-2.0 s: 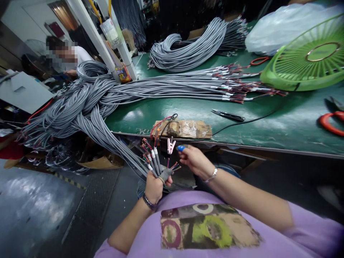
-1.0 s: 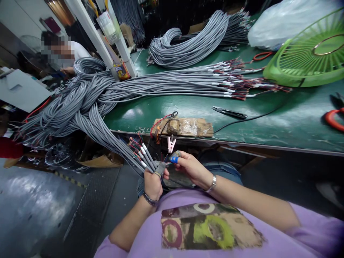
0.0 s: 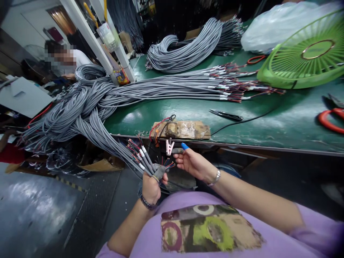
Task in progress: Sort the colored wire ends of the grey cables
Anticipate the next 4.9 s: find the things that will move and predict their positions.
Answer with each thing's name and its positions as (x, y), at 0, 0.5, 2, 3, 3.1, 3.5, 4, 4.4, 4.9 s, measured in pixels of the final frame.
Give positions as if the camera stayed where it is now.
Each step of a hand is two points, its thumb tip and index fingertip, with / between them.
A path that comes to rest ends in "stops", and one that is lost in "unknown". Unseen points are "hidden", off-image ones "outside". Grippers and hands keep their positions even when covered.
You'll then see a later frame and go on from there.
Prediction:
left hand: (163, 166)/(164, 172) (169, 162)/(166, 168) (170, 161)/(171, 171) (170, 161)/(172, 170) (170, 161)/(173, 171) (168, 164)/(170, 172) (166, 162)/(169, 170) (168, 162)/(171, 171) (172, 169)/(173, 178)
right hand: (178, 146)/(176, 152) (172, 138)/(167, 148) (171, 137)/(166, 145) (172, 138)/(165, 145) (171, 138)/(166, 145) (173, 138)/(165, 145) (172, 140)/(167, 149) (171, 138)/(167, 145) (170, 161)/(172, 163)

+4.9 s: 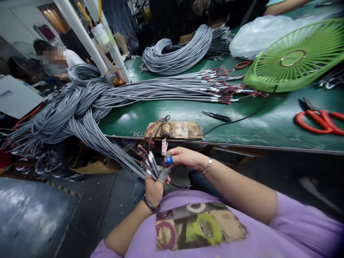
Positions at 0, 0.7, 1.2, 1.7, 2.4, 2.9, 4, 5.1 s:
left hand: (167, 169)/(168, 178) (164, 166)/(166, 175) (161, 164)/(164, 173) (156, 162)/(159, 170) (164, 160)/(164, 167) stops
right hand: (165, 161)/(167, 163) (168, 163)/(168, 164) (160, 160)/(165, 164) (163, 161)/(168, 164) (167, 140)/(162, 151) (166, 138)/(160, 146) stops

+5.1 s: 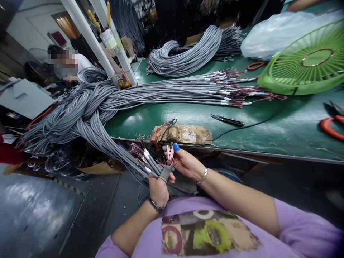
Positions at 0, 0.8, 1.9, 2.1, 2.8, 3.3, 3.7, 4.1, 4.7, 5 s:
left hand: (170, 166)/(172, 174) (166, 168)/(168, 174) (166, 167)/(167, 173) (166, 165)/(168, 171) (168, 172)/(171, 180) (176, 175)/(177, 186) (171, 172)/(173, 182) (167, 170)/(169, 179) (167, 170)/(169, 179) (162, 167)/(164, 171)
right hand: (172, 142)/(168, 150) (172, 144)/(168, 150) (173, 145)/(167, 152) (171, 143)/(167, 150) (172, 165)/(174, 168) (170, 168)/(173, 171) (172, 167)/(176, 169) (172, 161)/(174, 164) (167, 167)/(173, 169) (171, 167)/(176, 168)

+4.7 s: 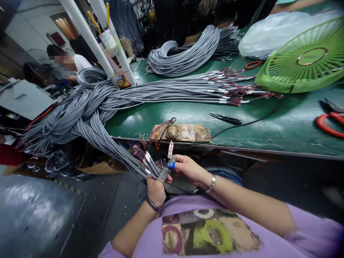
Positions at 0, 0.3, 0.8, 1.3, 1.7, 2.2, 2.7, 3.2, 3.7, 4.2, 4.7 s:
left hand: (167, 168)/(169, 176) (162, 165)/(164, 169) (163, 166)/(165, 173) (165, 167)/(167, 177) (168, 169)/(170, 180) (169, 165)/(171, 173) (171, 162)/(172, 172) (169, 166)/(171, 176) (170, 162)/(171, 172) (171, 163)/(172, 171) (166, 166)/(169, 171)
right hand: (167, 165)/(173, 167) (170, 164)/(175, 166) (166, 167)/(171, 167) (173, 158)/(173, 159) (169, 158)/(176, 161) (172, 147)/(171, 153) (172, 140)/(164, 149) (174, 140)/(166, 150) (172, 141)/(165, 148) (171, 140)/(167, 147) (176, 139)/(167, 148)

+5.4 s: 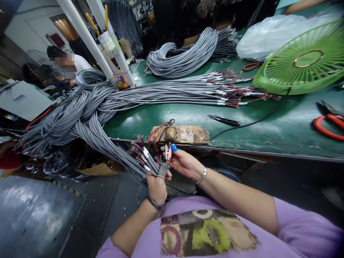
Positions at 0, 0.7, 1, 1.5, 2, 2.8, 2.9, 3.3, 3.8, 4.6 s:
bundle of grey cables with colored wire ends: (129, 162) (127, 161) (127, 160) (129, 162) (126, 161) (128, 161) (128, 161) (127, 162) (120, 166) (117, 172)
left hand: (166, 164)/(169, 171) (164, 168)/(164, 176) (164, 163)/(165, 173) (168, 162)/(167, 172) (163, 164)/(164, 173) (166, 162)/(167, 172) (166, 162)/(167, 173) (165, 168)/(166, 176) (159, 171)/(166, 172) (152, 176)/(162, 174)
right hand: (168, 144)/(166, 150) (170, 144)/(165, 151) (169, 145)/(165, 150) (169, 144)/(164, 149) (169, 144)/(165, 150) (168, 143)/(165, 147) (169, 143)/(165, 149) (176, 144)/(170, 152) (180, 161)/(177, 160) (175, 172)/(172, 172)

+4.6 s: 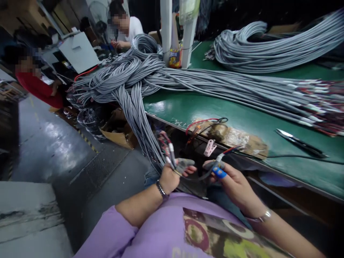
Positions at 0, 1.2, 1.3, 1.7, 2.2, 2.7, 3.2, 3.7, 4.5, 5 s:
bundle of grey cables with colored wire ends: (149, 143) (161, 142) (162, 143) (162, 143) (162, 141) (165, 142) (163, 142) (164, 142) (163, 138) (165, 136)
left hand: (186, 161)/(193, 165) (205, 171)/(198, 180) (209, 176)/(203, 179) (204, 169)/(198, 177) (196, 162)/(193, 168) (202, 168)/(198, 178) (200, 167)/(197, 177) (199, 166)/(197, 176) (199, 161)/(192, 167) (205, 160)/(197, 164)
right hand: (212, 169)/(205, 168) (202, 166)/(202, 168) (199, 168)/(200, 169) (197, 161)/(200, 168) (204, 165)/(205, 171) (199, 163)/(200, 166) (204, 157)/(206, 162) (202, 163)/(203, 167) (218, 153)/(210, 163) (221, 140)/(205, 148)

